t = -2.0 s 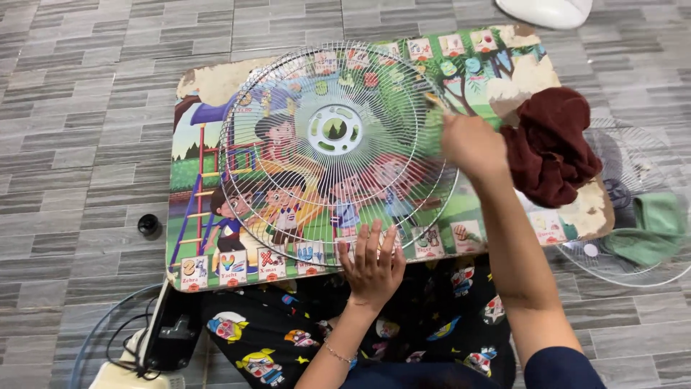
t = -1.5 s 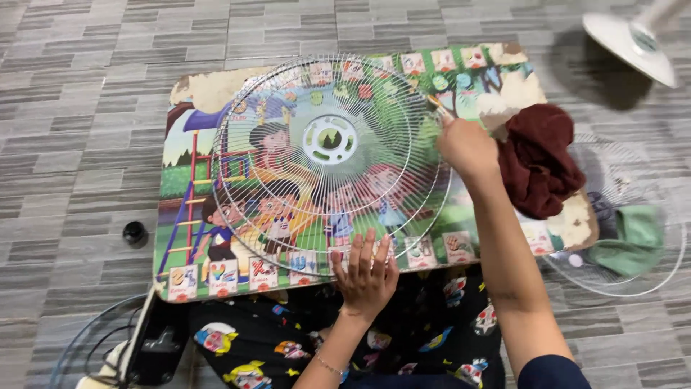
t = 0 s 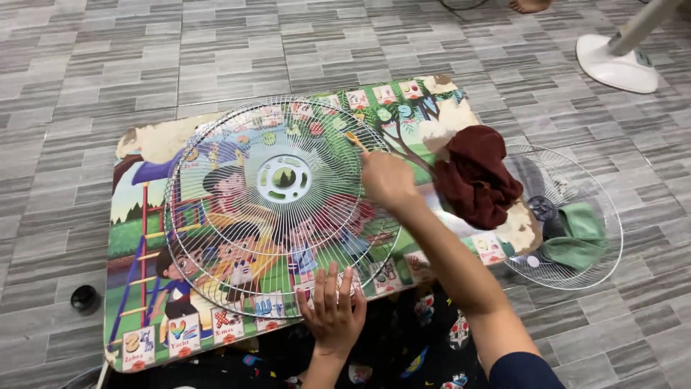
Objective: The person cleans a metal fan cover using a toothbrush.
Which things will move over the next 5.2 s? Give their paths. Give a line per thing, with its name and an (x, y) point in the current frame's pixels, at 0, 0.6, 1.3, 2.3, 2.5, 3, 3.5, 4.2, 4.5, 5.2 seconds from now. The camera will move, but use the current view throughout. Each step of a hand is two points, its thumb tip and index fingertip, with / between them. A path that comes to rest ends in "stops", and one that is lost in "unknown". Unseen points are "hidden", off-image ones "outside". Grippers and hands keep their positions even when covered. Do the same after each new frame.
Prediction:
yellow and white toothbrush: (358, 145) (357, 141) (372, 138) (366, 138) (368, 136) (362, 135) (357, 136) (372, 124) (351, 138) (366, 125)
right hand: (369, 152)/(380, 171) (363, 149)/(374, 169) (378, 146)/(385, 164) (373, 144)/(383, 163) (373, 142)/(383, 163) (369, 142)/(379, 161) (364, 143)/(374, 162) (379, 129)/(388, 145) (359, 146)/(372, 165) (368, 132)/(379, 150)

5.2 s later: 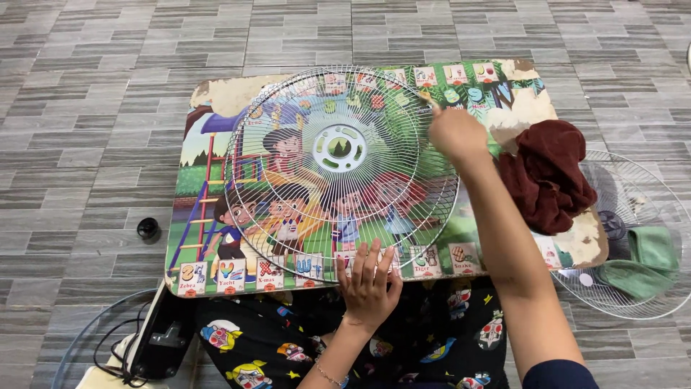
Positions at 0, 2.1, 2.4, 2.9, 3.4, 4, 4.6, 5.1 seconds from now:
round metal wire fan cover: (340, 165) (338, 164) (338, 164) (340, 176) (343, 174) (343, 173) (332, 177) (332, 179)
yellow and white toothbrush: (433, 103) (433, 100) (429, 104) (420, 115) (418, 112) (425, 105) (397, 115) (403, 118)
left hand: (394, 270)/(391, 249) (671, 243)/(678, 216) (559, 220)/(549, 173) (422, 226)/(405, 185) (423, 231)/(406, 189) (422, 231)/(406, 190) (422, 238)/(408, 198) (422, 238)/(407, 198)
right hand: (434, 110)/(442, 131) (437, 108)/(447, 124) (435, 111)/(444, 127) (428, 120)/(439, 139) (428, 118)/(440, 140) (433, 112)/(444, 134) (414, 126)/(423, 139) (413, 123)/(426, 142)

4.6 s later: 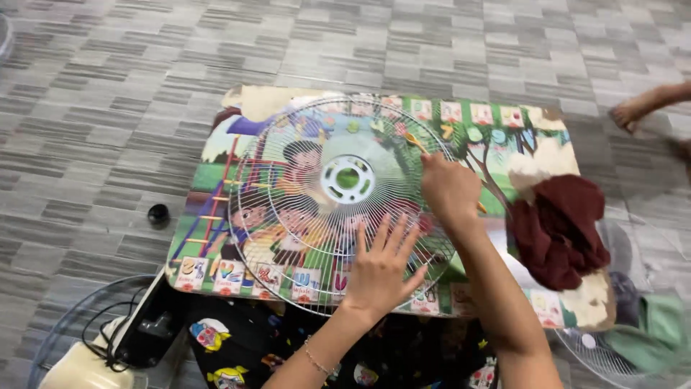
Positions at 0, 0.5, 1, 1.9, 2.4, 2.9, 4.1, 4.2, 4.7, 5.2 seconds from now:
yellow and white toothbrush: (418, 146) (424, 149) (428, 149) (449, 149) (439, 138) (435, 140) (434, 124) (440, 128) (436, 134) (430, 135)
right hand: (433, 158)/(440, 172) (433, 156)/(443, 176) (436, 154)/(443, 177) (456, 166)/(456, 169) (449, 157)/(452, 154) (447, 160)/(443, 150) (442, 152)/(440, 139) (449, 151)/(448, 136) (452, 156)/(447, 144) (445, 158)/(440, 143)

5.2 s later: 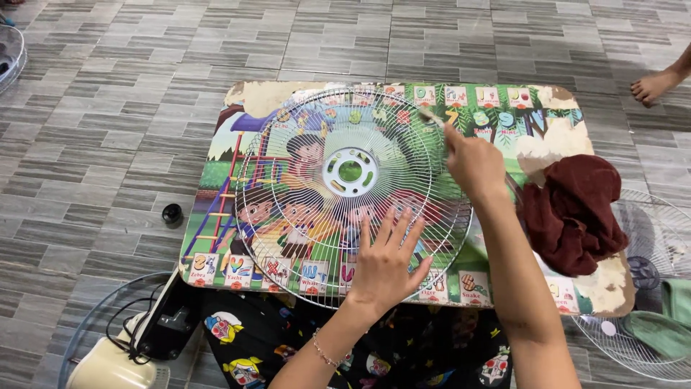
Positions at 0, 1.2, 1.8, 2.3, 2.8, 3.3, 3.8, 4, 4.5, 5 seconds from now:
yellow and white toothbrush: (436, 120) (435, 110) (441, 128) (448, 132) (440, 134) (437, 131) (429, 140) (437, 137) (443, 130) (432, 124)
left hand: (428, 260)/(420, 219) (425, 281)/(419, 239) stops
right hand: (452, 143)/(447, 128) (447, 136)/(444, 127) (456, 145)/(451, 136) (461, 151)/(462, 150) (454, 154)/(451, 147) (449, 147)/(449, 145) (439, 169)/(442, 144) (450, 167)/(450, 142) (451, 160)/(452, 144) (439, 160)/(445, 133)

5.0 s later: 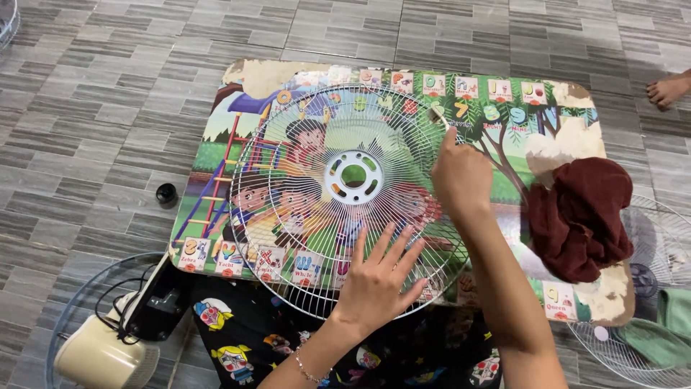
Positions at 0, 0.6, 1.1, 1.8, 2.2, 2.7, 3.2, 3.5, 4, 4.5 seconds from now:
yellow and white toothbrush: (443, 121) (441, 128) (437, 130) (430, 132) (446, 123) (445, 123) (443, 124) (436, 127) (472, 161) (454, 171)
left hand: (424, 282)/(419, 241) (424, 285)/(419, 244) (424, 284)/(419, 244) (424, 282)/(420, 243) (425, 284)/(420, 243) (424, 284)/(421, 244) (422, 284)/(420, 245) (424, 308)/(424, 246) (332, 317)/(372, 282) (385, 283)/(365, 222)
right hand: (448, 159)/(456, 131) (451, 157)/(453, 144) (450, 165)/(450, 140) (454, 170)/(447, 139) (465, 158)/(459, 128) (462, 151)/(451, 133) (457, 149)/(452, 137) (455, 162)/(450, 133) (488, 203)/(485, 171) (466, 218)/(468, 186)

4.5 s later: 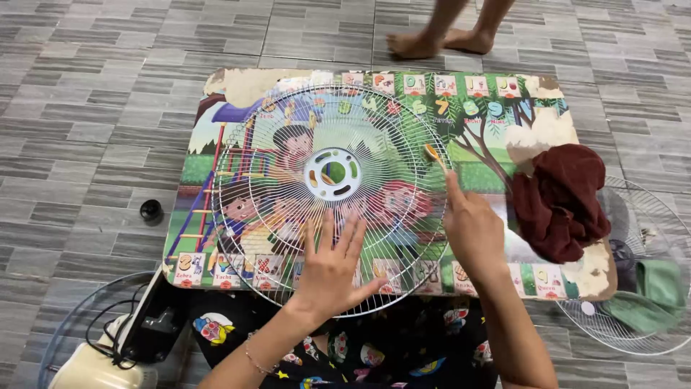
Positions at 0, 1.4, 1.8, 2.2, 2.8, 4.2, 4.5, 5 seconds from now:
round metal wire fan cover: (333, 191) (349, 179) stops
yellow and white toothbrush: (439, 162) (451, 188) (443, 202) (458, 210) (437, 203) (465, 206) (439, 193) (437, 187)
left hand: (383, 278)/(358, 220) (356, 197)/(342, 177) (365, 187)/(351, 165) (366, 190)/(352, 168) stops
right hand: (454, 207)/(453, 176) (463, 233)/(466, 203) (447, 254)/(458, 218) (459, 253)/(465, 223) (444, 250)/(448, 219) (459, 242)/(463, 217) (446, 234)/(451, 210) (444, 232)/(449, 204)

